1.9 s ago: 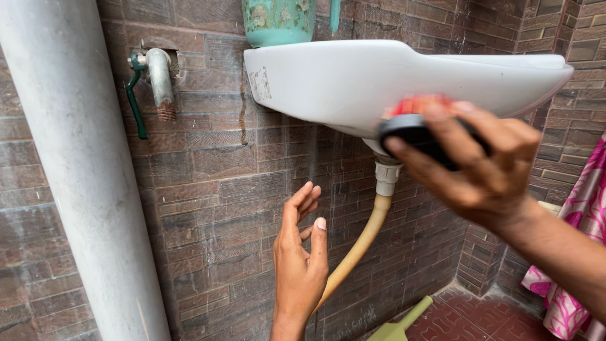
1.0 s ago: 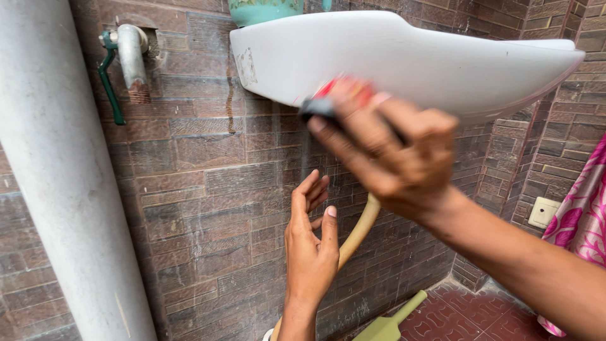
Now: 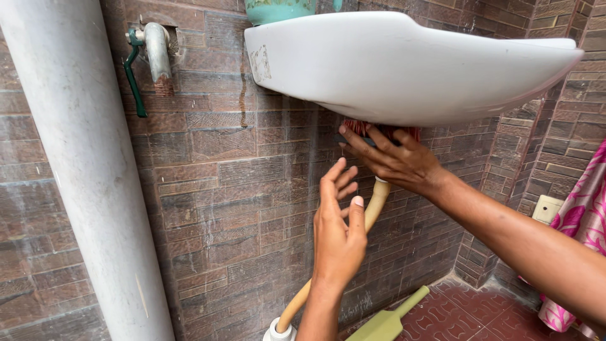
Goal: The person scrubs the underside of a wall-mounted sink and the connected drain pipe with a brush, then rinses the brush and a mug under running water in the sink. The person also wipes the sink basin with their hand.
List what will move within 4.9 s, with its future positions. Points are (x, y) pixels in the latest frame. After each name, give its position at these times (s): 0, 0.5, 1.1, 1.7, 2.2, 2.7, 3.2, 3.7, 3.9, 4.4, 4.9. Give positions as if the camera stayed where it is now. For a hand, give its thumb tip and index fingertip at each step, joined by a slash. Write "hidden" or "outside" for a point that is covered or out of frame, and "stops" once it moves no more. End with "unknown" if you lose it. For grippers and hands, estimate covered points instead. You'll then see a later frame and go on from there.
black scrub brush with red bristles: (374, 134) (561, 52) (504, 100) (407, 151) (559, 93) (493, 123) (480, 137) (454, 147) (463, 146) (473, 140) (543, 112)
left hand: (358, 198)/(340, 160) (372, 210)/(356, 170) (379, 219)/(363, 182) (382, 216)/(366, 178) (408, 143)/(439, 88) (447, 50)/(413, 63) (448, 46)/(418, 60) (445, 50)/(420, 53) (450, 52)/(424, 57) (451, 48)/(427, 49) (453, 46)/(434, 46)
right hand: (356, 163)/(340, 144) (469, 122)/(500, 80) (467, 126)/(478, 115) (396, 169)/(380, 160) (506, 112)/(588, 79) (511, 114)/(528, 109) (458, 146)/(510, 137) (476, 144)/(483, 141) (462, 153)/(500, 140) (494, 130)/(512, 129) (517, 128)/(580, 115)

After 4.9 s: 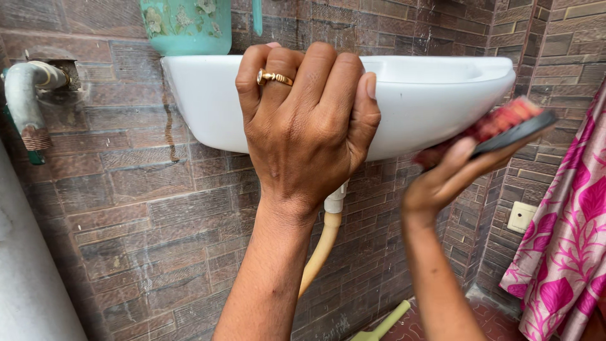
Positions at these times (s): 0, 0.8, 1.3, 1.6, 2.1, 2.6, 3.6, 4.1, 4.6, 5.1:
black scrub brush with red bristles: (488, 134) (503, 115) (414, 138) (522, 92) (356, 199) (328, 170) (335, 225) (293, 321) (327, 274) (323, 268)
left hand: (360, 75)/(346, 72) (363, 78)/(344, 86) (357, 80)/(346, 87) (359, 89)/(355, 73) (277, 230)/(293, 215) (274, 243)/(286, 234) (267, 266)/(273, 258) outside/(279, 327) outside outside
right hand: (460, 153)/(526, 137) (514, 118)/(554, 94) (369, 179)/(431, 128) (522, 100)/(578, 71) (348, 210)/(329, 202) (314, 197)/(303, 163) (351, 237)/(321, 231) outside/(277, 323) (332, 296)/(313, 276) (330, 296)/(313, 276)

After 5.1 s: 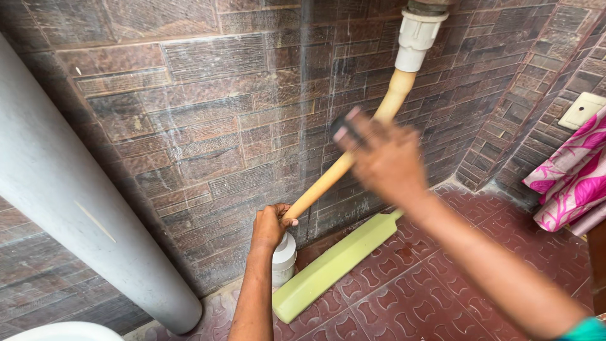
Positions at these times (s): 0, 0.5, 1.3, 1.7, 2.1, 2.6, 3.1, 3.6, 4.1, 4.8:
black scrub brush with red bristles: (354, 131) (291, 208) (276, 221) (362, 140) (268, 233) (339, 151) (298, 192) (274, 226) (348, 157) (404, 118)
left hand: (297, 222)/(290, 208) (285, 222)/(281, 216) (273, 254)/(269, 236) (274, 254)/(271, 235) (265, 251)/(266, 243) (276, 254)/(271, 235) (273, 254)/(267, 236) (273, 255)/(268, 239) (281, 246)/(272, 234) (297, 224)/(291, 207)
right hand: (359, 161)/(342, 138) (292, 230)/(279, 204) (273, 246)/(262, 219) (351, 171)/(336, 142) (270, 257)/(257, 230) (338, 184)/(322, 154) (308, 215)/(289, 200) (283, 241)/(258, 225) (346, 183)/(326, 157) (429, 109)/(415, 102)

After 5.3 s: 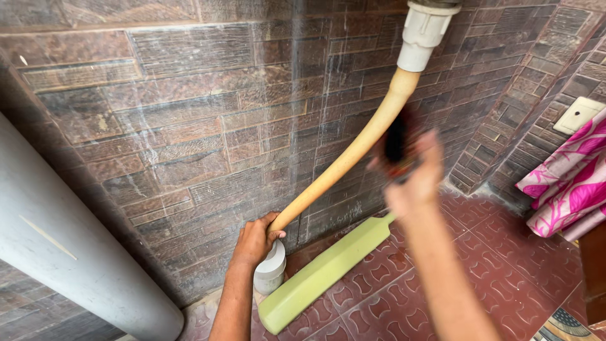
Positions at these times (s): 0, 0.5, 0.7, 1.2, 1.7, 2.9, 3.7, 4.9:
black scrub brush with red bristles: (399, 142) (317, 217) (383, 166) (276, 225) (321, 168) (271, 224) (263, 234) (287, 209)
left hand: (286, 233)/(281, 215) (284, 232)/(278, 213) (285, 233)/(278, 215) (278, 240)/(269, 230) (270, 265)/(262, 234) (264, 271)/(252, 249) (255, 270)/(249, 253) (278, 253)/(268, 234)
right hand: (436, 131)/(401, 127) (337, 198)/(325, 190) (376, 185)/(400, 147) (282, 252)/(261, 230) (319, 194)/(304, 171) (284, 252)/(258, 229) (283, 256)/(255, 241) (298, 223)/(274, 210)

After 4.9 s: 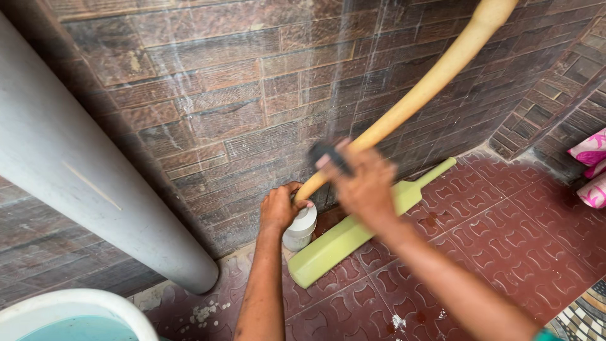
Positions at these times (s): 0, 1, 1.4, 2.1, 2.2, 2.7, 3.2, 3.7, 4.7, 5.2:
black scrub brush with red bristles: (331, 159) (404, 159) (453, 76) (501, 50) (462, 82) (440, 104) (356, 172) (398, 100) (306, 184) (351, 145)
left hand: (313, 205)/(303, 186) (312, 192)/(307, 173) (324, 169)/(324, 153) (329, 165)/(324, 147) (331, 165)/(325, 146) (330, 164)/(324, 147) (328, 167)/(321, 150) (321, 183)/(319, 149) (300, 218)/(285, 189) (296, 219)/(285, 196)
right hand: (340, 174)/(319, 158) (370, 182)/(374, 148) (468, 72)/(442, 70) (519, 54)/(477, 49) (476, 88)/(449, 80) (451, 100)/(422, 97) (358, 166)/(348, 159) (387, 139)/(382, 98) (328, 199)/(301, 180) (367, 166)/(348, 138)

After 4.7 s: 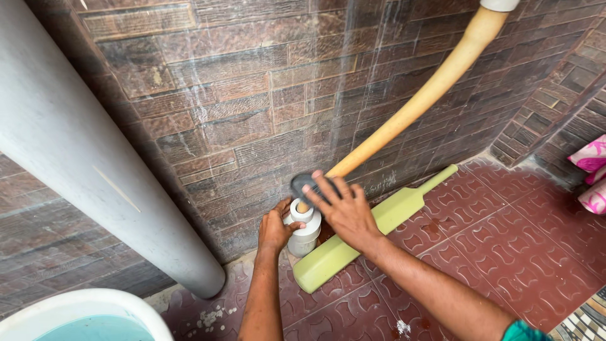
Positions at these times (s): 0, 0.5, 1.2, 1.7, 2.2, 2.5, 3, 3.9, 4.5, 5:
black scrub brush with red bristles: (314, 189) (361, 147) (360, 273) (369, 280) stops
light green plastic cricket bat: (365, 235) (365, 235) (365, 235) (367, 230) (415, 200) (410, 206) stops
left hand: (306, 225)/(291, 195) (302, 226)/(291, 203) (299, 232)/(292, 205) (318, 215)/(288, 217) (313, 215)/(290, 213) (299, 209)/(295, 199) (295, 196)/(293, 199) (297, 198)/(295, 199) (294, 199)/(287, 204) (297, 200)/(280, 215)
right hand: (335, 205)/(308, 185) (375, 171)/(356, 143) (374, 272)/(373, 276) (315, 289)/(303, 272) (361, 256)/(357, 250) (323, 209)/(319, 202) (310, 219)/(315, 205) (313, 225)/(323, 216) (319, 209)/(303, 203) (325, 207)/(307, 204)

